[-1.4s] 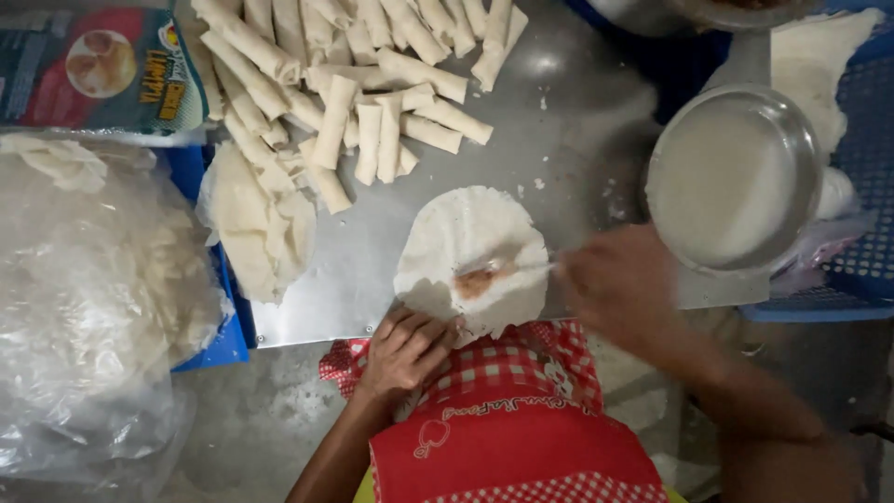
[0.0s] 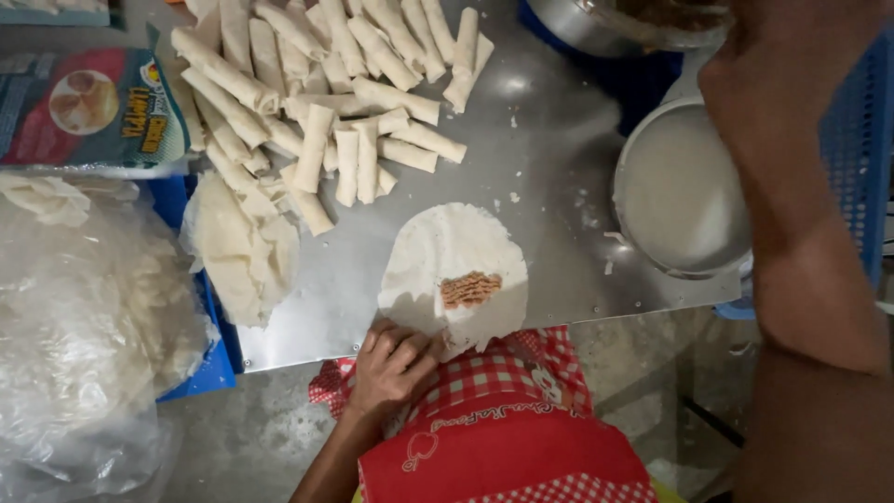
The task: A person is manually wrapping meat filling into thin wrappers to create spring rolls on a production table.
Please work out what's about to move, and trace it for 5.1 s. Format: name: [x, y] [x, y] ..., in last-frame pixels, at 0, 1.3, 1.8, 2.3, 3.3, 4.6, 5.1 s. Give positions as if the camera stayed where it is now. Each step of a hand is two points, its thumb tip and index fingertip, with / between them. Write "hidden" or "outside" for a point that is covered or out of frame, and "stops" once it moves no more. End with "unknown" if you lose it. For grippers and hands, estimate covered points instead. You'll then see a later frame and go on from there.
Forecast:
round wrapper with meat filling (spring roll): [454, 279] [454, 279] [449, 247] stops
left hand: [440, 343]/[442, 336] [423, 345]/[420, 334] [462, 291]/[445, 268] [428, 287]/[418, 284] [444, 300]/[449, 291] [470, 296]/[467, 273] [470, 300]/[464, 276]
right hand: [775, 23]/[766, 2] [547, 292]/[552, 225] [480, 281]/[470, 256] [490, 273]/[485, 261] [487, 286]/[475, 277] [486, 317]/[482, 285] [449, 263]/[411, 222]

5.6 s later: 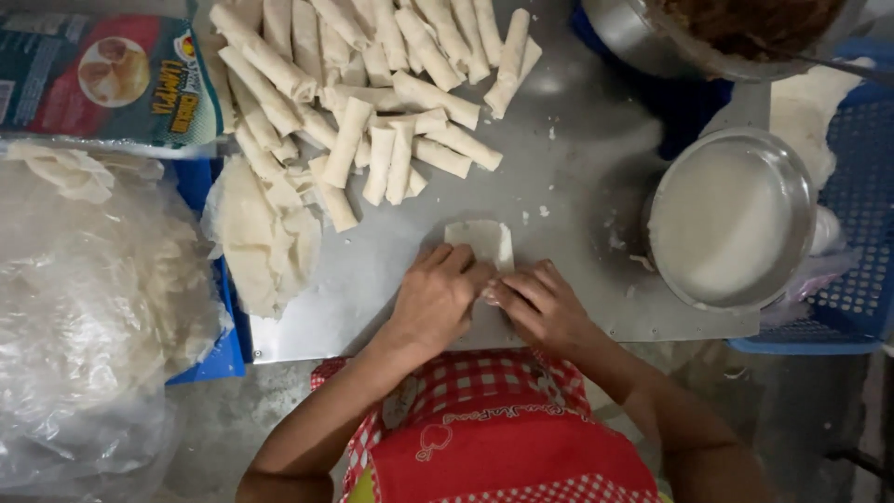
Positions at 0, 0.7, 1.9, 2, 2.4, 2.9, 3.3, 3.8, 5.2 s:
round wrapper with meat filling (spring roll): [481, 251] [486, 246] [470, 238] [468, 234] [466, 226] hidden hidden hidden hidden
torn spring roll wrapper: hidden hidden hidden hidden hidden hidden hidden [261, 219] [462, 202]
left hand: [474, 280]/[488, 273] [486, 263]/[475, 264] [419, 229]/[421, 216] [415, 238]/[418, 226] [388, 277]/[386, 270] [354, 271]/[366, 251] [242, 184]/[158, 143] [277, 262]/[277, 262] [424, 203]/[413, 159]
right hand: [491, 303]/[487, 288] [491, 285]/[489, 271] [475, 277]/[459, 240] [475, 264]/[459, 230] [481, 243]/[457, 217] [489, 4]/outside [490, 55]/outside [427, 313]/[410, 277] [504, 176]/[503, 154]

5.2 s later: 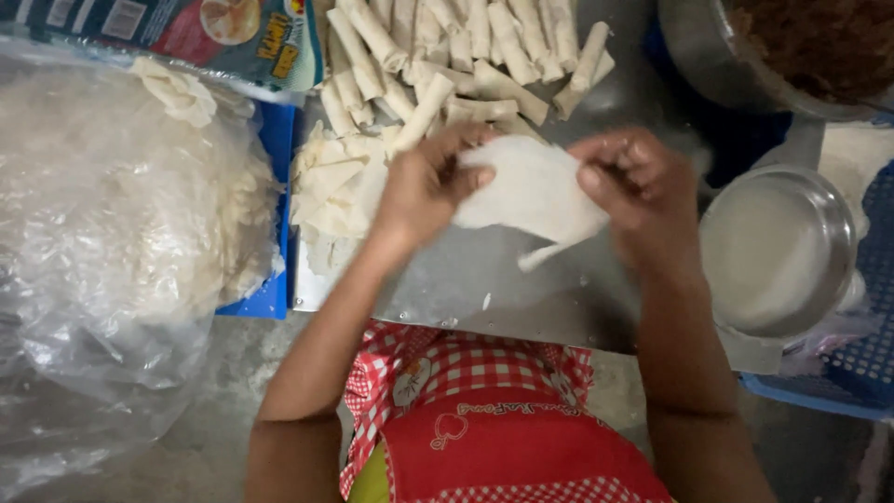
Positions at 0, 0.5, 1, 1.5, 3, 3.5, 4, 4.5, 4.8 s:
torn spring roll wrapper: [531, 189] [487, 270] [558, 234] stops
torn wrapper scrap: [339, 189] [358, 217] [371, 243] [425, 231] [553, 215] [463, 329] [463, 347] [492, 291] [536, 299]
left hand: [496, 183]/[494, 141] [367, 257]/[364, 255] [358, 226]/[340, 232] [397, 231]/[367, 219] [487, 236]/[482, 218] [465, 322]/[461, 292] [487, 397]/[464, 308] [474, 273]/[469, 265] [449, 255]/[449, 253]
right hand: [580, 167]/[580, 149] [543, 283]/[539, 268] [582, 295]/[606, 259] [440, 325]/[475, 236] [575, 168]/[565, 162] [454, 356]/[447, 332] [452, 388]/[448, 360] [498, 282]/[503, 295] [530, 302]/[551, 315]

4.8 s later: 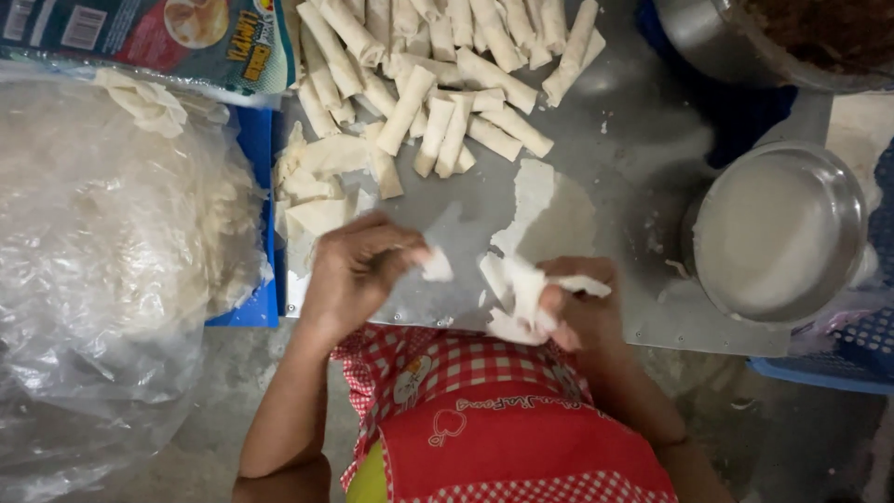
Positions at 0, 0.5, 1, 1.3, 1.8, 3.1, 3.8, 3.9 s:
torn spring roll wrapper: [549, 224] [549, 224] [549, 224] [549, 224] [549, 224] [541, 253] [525, 262] [525, 260]
torn wrapper scrap: [528, 296] [504, 280] [506, 280] [568, 240] [610, 247] [550, 219] [534, 217] [531, 212]
left hand: [435, 256]/[435, 254] [498, 241]/[494, 224] [448, 242]/[459, 237] [534, 291]/[584, 190] [562, 211]/[569, 158] [487, 253]/[496, 265] [487, 315]/[499, 320] [491, 314]/[497, 318]
right hand: [522, 300]/[545, 311] [501, 294]/[494, 248] [548, 293]/[552, 280] [571, 287]/[573, 276] [644, 273]/[650, 233] [501, 353]/[502, 320] [567, 211]/[576, 196] [540, 201]/[554, 206]

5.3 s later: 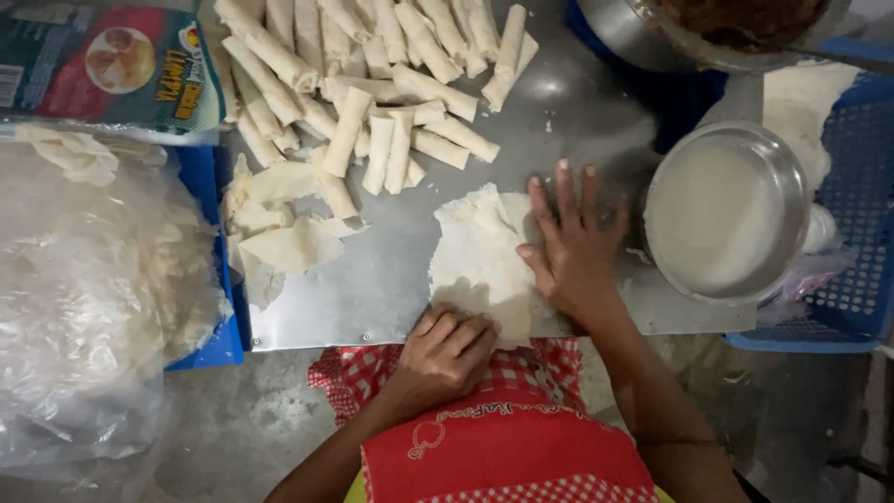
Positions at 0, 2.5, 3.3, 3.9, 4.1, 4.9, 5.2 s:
metal fork: [831, 56] hidden [561, 282] [574, 285] [583, 282] hidden hidden
left hand: [492, 336]/[495, 326] [488, 329]/[502, 327] [486, 348]/[500, 331] [488, 340]/[505, 328] [489, 342]/[516, 316] [507, 336]/[513, 328] [518, 327]/[511, 330]

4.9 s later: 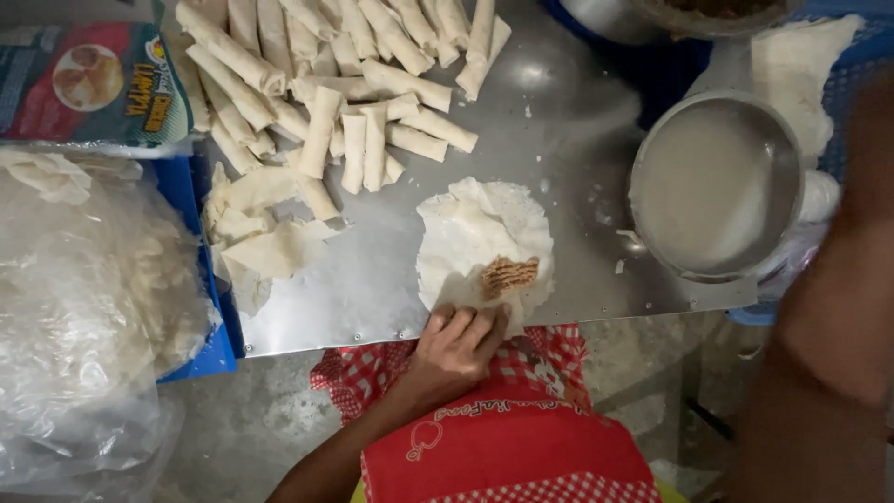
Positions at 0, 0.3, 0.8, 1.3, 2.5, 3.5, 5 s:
torn spring roll wrapper: [485, 251] [486, 252] [484, 234] [479, 238] [484, 227] [465, 232] [485, 224]
left hand: [496, 327]/[503, 319] [508, 318]/[502, 322] [485, 264]/[480, 261] [499, 279]/[502, 271] [482, 290]/[491, 260] [455, 306]/[460, 284] [495, 260]/[497, 253]

